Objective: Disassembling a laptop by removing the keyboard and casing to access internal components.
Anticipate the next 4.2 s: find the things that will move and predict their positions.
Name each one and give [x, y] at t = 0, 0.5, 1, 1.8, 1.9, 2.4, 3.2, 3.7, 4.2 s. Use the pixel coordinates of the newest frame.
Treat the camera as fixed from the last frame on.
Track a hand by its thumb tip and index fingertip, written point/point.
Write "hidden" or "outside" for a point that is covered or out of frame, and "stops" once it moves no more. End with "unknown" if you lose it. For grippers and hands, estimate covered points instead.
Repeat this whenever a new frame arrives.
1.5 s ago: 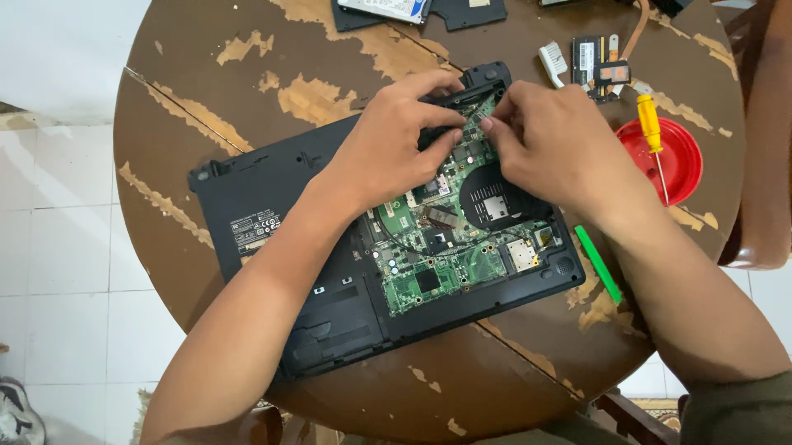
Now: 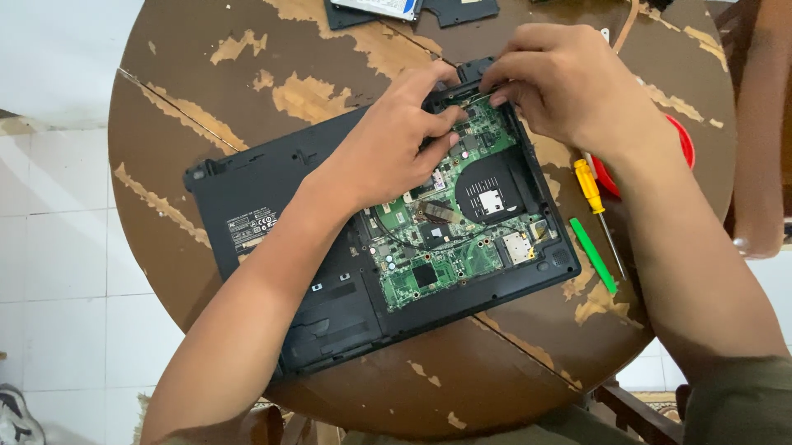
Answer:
yellow-handled screwdriver: [648, 144] [648, 144] [648, 144] [648, 144] [648, 144] [648, 144] [648, 144] [640, 135] [596, 21]
left hand: [457, 134]/[452, 131] [452, 124]/[457, 118] [455, 121]/[462, 111] [462, 126]/[463, 117] [463, 127]/[464, 118] [461, 130]/[465, 116] [459, 132]/[467, 113] [455, 123]/[465, 86] [455, 125]/[466, 90]
right hand: [504, 84]/[492, 89] [503, 84]/[489, 95] [525, 77]/[512, 82] [599, 122]/[641, 130] [595, 158]/[652, 158] [583, 178]/[634, 180] [568, 122]/[601, 124] [609, 112]/[650, 102] [587, 33]/[613, 58]

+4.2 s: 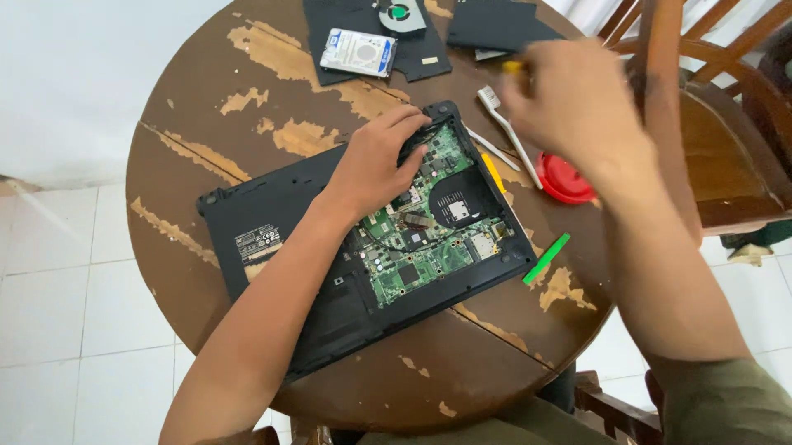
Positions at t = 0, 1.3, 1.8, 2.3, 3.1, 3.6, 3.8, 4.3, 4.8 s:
yellow-handled screwdriver: [516, 68] [483, 98] [478, 101] [470, 109] [477, 117] stops
left hand: [425, 148]/[431, 122] [426, 143]/[423, 139] [425, 140]/[429, 133] [426, 139]/[429, 132] [427, 147]/[432, 148] [427, 145]/[432, 143] [426, 145]/[434, 143] [428, 146]/[433, 146] [426, 144]/[425, 137]
right hand: [513, 77]/[535, 94] [465, 97]/[489, 78] [453, 104]/[487, 86] [448, 110]/[465, 111] [462, 115]/[472, 119] [461, 119]/[473, 128] stops

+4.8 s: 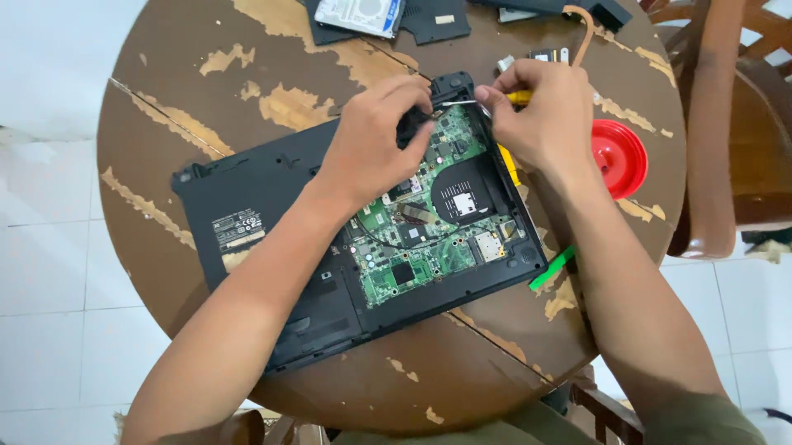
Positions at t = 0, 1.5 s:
left hand: [431, 124]/[430, 115] [417, 97]/[415, 103]
right hand: [479, 87]/[494, 101] [492, 116]/[481, 115]

